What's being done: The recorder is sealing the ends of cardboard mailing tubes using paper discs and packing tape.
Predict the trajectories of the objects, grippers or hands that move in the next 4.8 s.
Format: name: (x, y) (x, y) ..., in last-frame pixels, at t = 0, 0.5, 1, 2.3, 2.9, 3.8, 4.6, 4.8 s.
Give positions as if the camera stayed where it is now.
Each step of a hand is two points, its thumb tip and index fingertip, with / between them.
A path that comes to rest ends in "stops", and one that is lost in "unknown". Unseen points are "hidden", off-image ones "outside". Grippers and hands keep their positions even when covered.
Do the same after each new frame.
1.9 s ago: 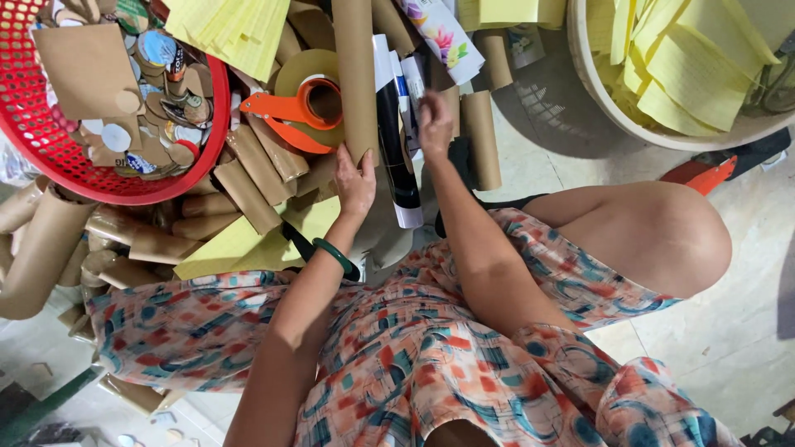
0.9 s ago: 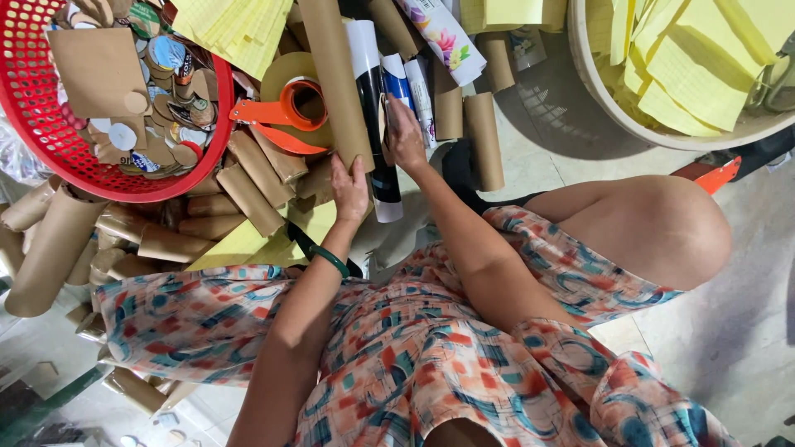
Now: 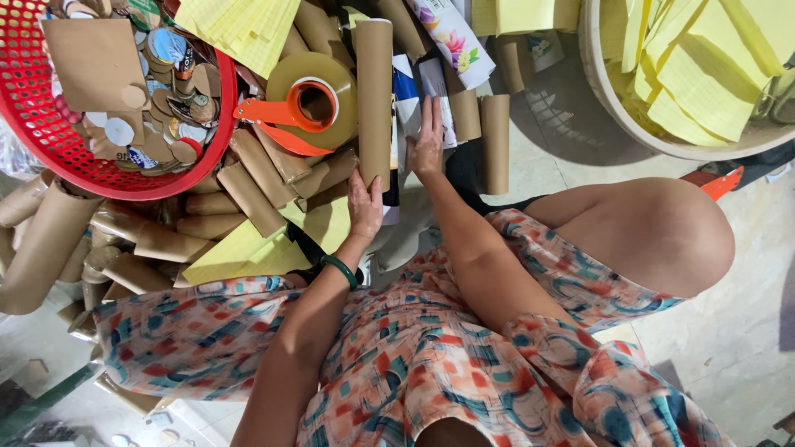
long brown cardboard tube: (374, 104) (340, 98) (277, 106) (268, 106) (235, 105) (253, 111) (185, 125) (193, 135)
blue and white rolled poster: (405, 93) (403, 56) (314, 67) (334, 65) stops
white shipping label: (409, 118) (408, 87) (323, 103) (330, 97) (313, 106) (333, 75) (288, 112) (284, 123)
left hand: (378, 179)/(359, 165) (369, 165)/(352, 155) (331, 164)/(304, 161) (323, 146)/(282, 130) (307, 128)/(270, 111) (308, 129)/(278, 108) (287, 126)/(256, 106) (289, 125)/(278, 109)
right hand: (411, 143)/(429, 95) (406, 111)/(428, 73) (331, 126)/(338, 87) (348, 105)/(348, 105) (336, 101)/(338, 104) (354, 76)/(354, 78) (315, 107)/(316, 108) (304, 115)/(303, 118)

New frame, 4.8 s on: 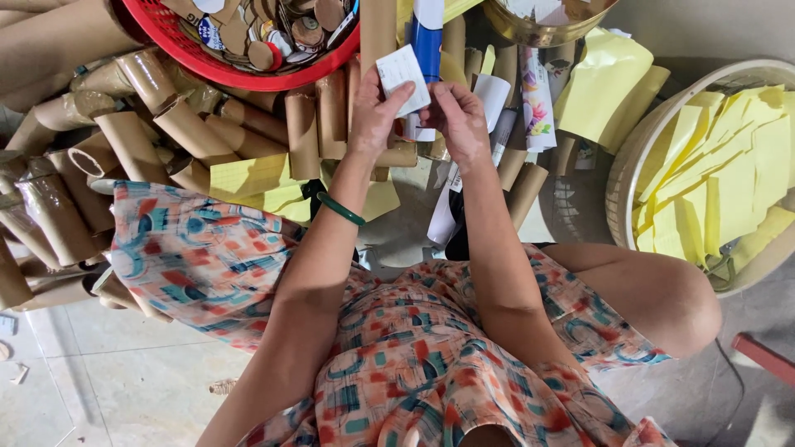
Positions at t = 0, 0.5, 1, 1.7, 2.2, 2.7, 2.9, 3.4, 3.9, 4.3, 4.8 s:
long brown cardboard tube: (376, 43) (341, 65) stops
white shipping label: (402, 79) (396, 79) (393, 81) (422, 74) (421, 73) (417, 98) (417, 78) (416, 81) (419, 82) (416, 84) (402, 65)
left hand: (411, 85)/(402, 63) (402, 84)/(393, 58) (400, 85)/(391, 59) (406, 89)/(407, 83) (406, 93)/(406, 84) (393, 86)/(395, 84) (404, 87)/(406, 83) (408, 89)/(409, 85) (409, 88)/(409, 80) (409, 89)/(410, 81) (355, 65)/(355, 60)
right hand: (438, 87)/(431, 88) (423, 103)/(421, 106) (423, 105)/(422, 105) (417, 93)/(415, 95) (419, 92)/(418, 93) (422, 91)/(424, 96) (420, 90)/(415, 89) (418, 89)/(419, 92) (423, 85)/(423, 86) (421, 85)/(426, 85) (457, 78)/(456, 82)

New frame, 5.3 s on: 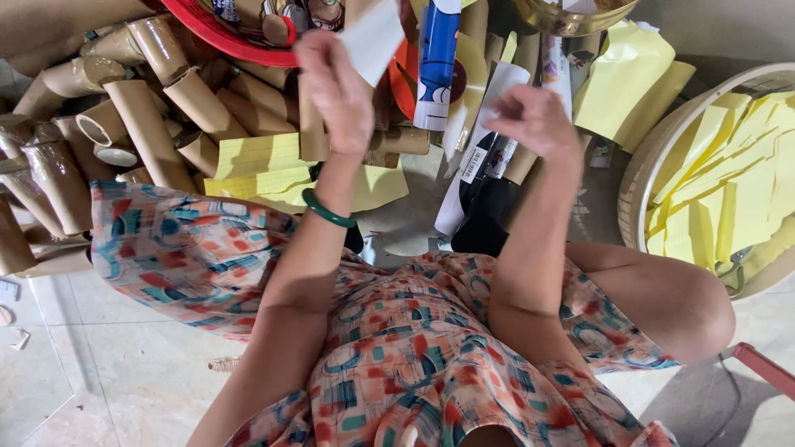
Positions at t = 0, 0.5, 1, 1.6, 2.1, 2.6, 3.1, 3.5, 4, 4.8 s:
long brown cardboard tube: (360, 47) (349, 43) (349, 19) (413, 41) (416, 43) (381, 46) (403, 54) (410, 53) (382, 58) (382, 58)
blue and white rolled poster: (437, 52) (437, 52) (437, 52) (437, 52) (437, 52) (437, 52) (477, 65) (463, 65) (452, 72) (450, 86)
white shipping label: (370, 40) (396, 69) (387, 67) (426, 57) (413, 73) (380, 80) (390, 85) (379, 79) (370, 82) (370, 82)
left hand: (336, 46)/(335, 40) (406, 109)/(406, 83) (380, 99)/(368, 59) (422, 111)/(397, 58) (422, 81)/(409, 68) (397, 101)/(355, 66) (401, 105)/(365, 63) (419, 88)/(413, 60) (431, 91)/(401, 50) (436, 93)/(435, 79)
right hand: (487, 121)/(501, 111) (414, 73)/(412, 62) (404, 76)/(402, 60) (439, 52)/(442, 24) (439, 57)/(444, 28) (463, 73)/(475, 53) (447, 92)/(483, 52) (436, 93)/(469, 54) (448, 88)/(458, 60) (448, 92)/(452, 72)

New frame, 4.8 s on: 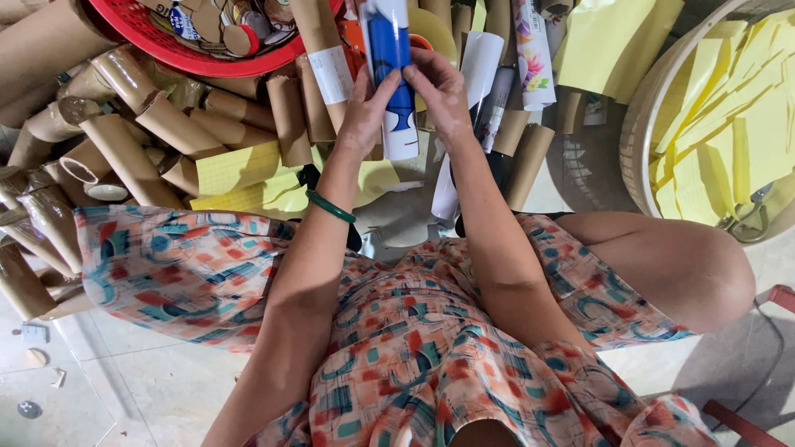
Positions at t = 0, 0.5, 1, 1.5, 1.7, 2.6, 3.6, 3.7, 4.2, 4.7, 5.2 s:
blue and white rolled poster: (391, 65) (366, 68) (342, 67) (333, 62) (308, 57) (388, 94) (376, 103) (382, 104) (396, 90) (367, 59) (370, 51)
left hand: (395, 76)/(394, 62) (378, 57)/(381, 54) (365, 52)/(358, 50) (338, 39)/(342, 39) (307, 34)/(313, 35) (418, 119)/(410, 90) (399, 117)/(388, 78) (406, 116)/(392, 76) (412, 113)/(390, 69) (395, 79)/(380, 71) (387, 68)/(377, 62)
right hand: (406, 72)/(408, 51) (398, 101)/(401, 86) (386, 127)/(389, 114) (411, 107)/(418, 104) (442, 97)/(439, 91) (415, 65)/(425, 7) (426, 96)/(423, 87) (435, 94)/(430, 86) (436, 73)/(434, 68) outside outside

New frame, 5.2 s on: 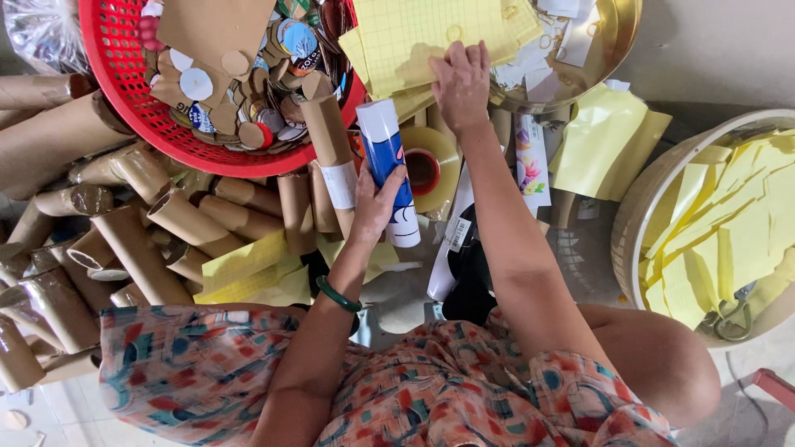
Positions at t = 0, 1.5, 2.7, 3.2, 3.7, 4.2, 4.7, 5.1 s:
blue and white rolled poster: (389, 168) (433, 153) (317, 125) (455, 113) (417, 105) (251, 82) (417, 135) (438, 122)
yellow grid paper sheet: (429, 37) (491, 104) (423, 121) (436, 185) (435, 145) (353, 99) (472, 111) (497, 139)
stack of yellow paper sheets: (441, 50) (514, 68) (509, 68) (528, 107) (517, 125) (523, 89) (527, 70) (565, 127)
left hand: (400, 166)/(390, 154) (437, 160)/(436, 121) (352, 146)/(308, 125) (472, 144)/(445, 97) (442, 130)/(409, 100) (290, 70)/(256, 56) (450, 155)/(419, 112) (469, 145)/(437, 82)
right hand: (436, 78)/(434, 55) (475, 153)/(484, 125) (524, 59)/(530, 53) (511, 101)/(512, 91) (507, 110)/(539, 64) (574, 97)/(585, 92) (587, 82)/(586, 82) (485, 122)/(501, 96)

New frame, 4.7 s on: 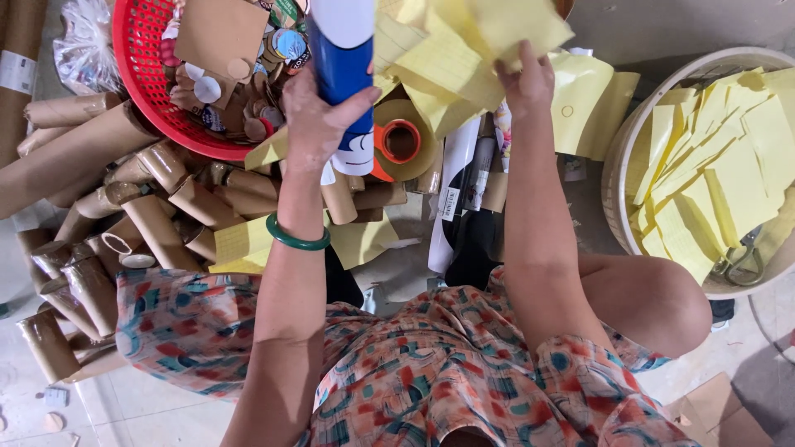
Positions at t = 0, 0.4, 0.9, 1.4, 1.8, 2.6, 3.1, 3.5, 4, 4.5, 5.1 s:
blue and white rolled poster: (345, 81) (363, 68) (416, 112) (431, 114) (431, 121) (469, 91) (461, 76) (457, 67) (462, 57) hidden hidden
yellow grid paper sheet: (385, 50) (427, 84) (426, 73) (426, 75) (428, 77) (430, 76) (434, 67) (422, 70) (433, 59) (447, 52) (448, 50)
stack of yellow paper sheets: (472, 43) (493, 71) (363, 40) stops
left hand: (374, 91)/(348, 64) (390, 81)/(358, 36) (427, 131)/(424, 82) (432, 126)/(453, 94) (435, 158)/(449, 97) (475, 96)/(468, 78) (463, 121)/(450, 78) (455, 94)/(449, 80) (457, 111)/(452, 68) (465, 84)/(428, 45) (424, 61)/(416, 41)
right hand: (529, 44)/(534, 49) (428, 83)/(433, 54) (473, 108)/(481, 105) (491, 111)/(491, 105) (502, 109)/(502, 107) (489, 94)/(468, 85) (496, 82)/(466, 85) (485, 78)/(464, 78) (469, 73)/(472, 66) (481, 70)/(477, 52) (450, 74)/(459, 49)

